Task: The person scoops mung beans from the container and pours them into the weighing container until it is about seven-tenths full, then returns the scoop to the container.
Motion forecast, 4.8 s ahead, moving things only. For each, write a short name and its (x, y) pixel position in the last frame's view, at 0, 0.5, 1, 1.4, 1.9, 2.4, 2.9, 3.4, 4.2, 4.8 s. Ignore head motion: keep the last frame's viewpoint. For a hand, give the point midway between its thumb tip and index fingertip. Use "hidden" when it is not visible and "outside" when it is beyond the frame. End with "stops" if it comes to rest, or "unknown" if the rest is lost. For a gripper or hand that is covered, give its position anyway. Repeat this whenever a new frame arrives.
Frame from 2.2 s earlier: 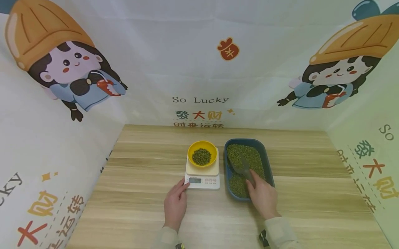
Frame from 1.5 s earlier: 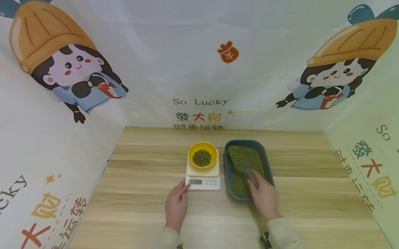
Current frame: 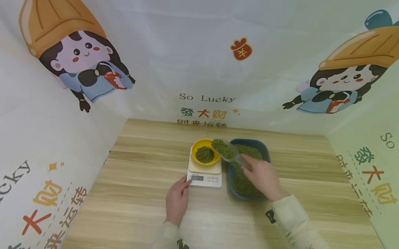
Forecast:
right hand: (234, 158) (232, 157) (233, 156) (232, 155) (229, 154) (230, 152) (230, 154) (230, 150) stops

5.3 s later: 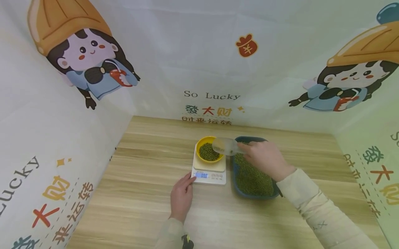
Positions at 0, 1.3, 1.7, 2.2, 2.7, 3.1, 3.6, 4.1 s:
translucent plastic scoop: (228, 147) (230, 146) (254, 144) (275, 186) (263, 180) (257, 172) (250, 165) (248, 163)
right hand: (234, 148) (237, 148) (259, 151) (274, 176) (263, 176) (257, 172) (250, 172) (249, 170)

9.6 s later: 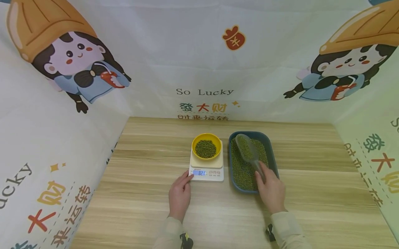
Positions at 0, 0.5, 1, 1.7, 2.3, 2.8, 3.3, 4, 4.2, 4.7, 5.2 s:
translucent plastic scoop: (249, 151) (253, 149) (253, 149) (248, 137) (234, 136) (229, 140) (228, 143) (226, 143) (226, 142) (225, 141) (225, 138)
right hand: (249, 164) (251, 163) (252, 163) (253, 150) (242, 142) (235, 144) (234, 146) (232, 143) (232, 142) (232, 141) (232, 139)

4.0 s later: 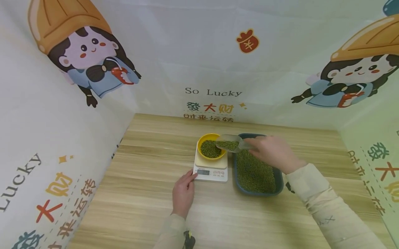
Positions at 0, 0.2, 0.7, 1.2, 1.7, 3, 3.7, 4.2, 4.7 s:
translucent plastic scoop: (233, 143) (233, 143) (232, 142) (232, 139) (233, 140) (267, 185) (252, 168) (248, 161) (247, 158)
right hand: (239, 144) (239, 143) (239, 142) (239, 140) (240, 140) (267, 176) (255, 165) (250, 164) (248, 164)

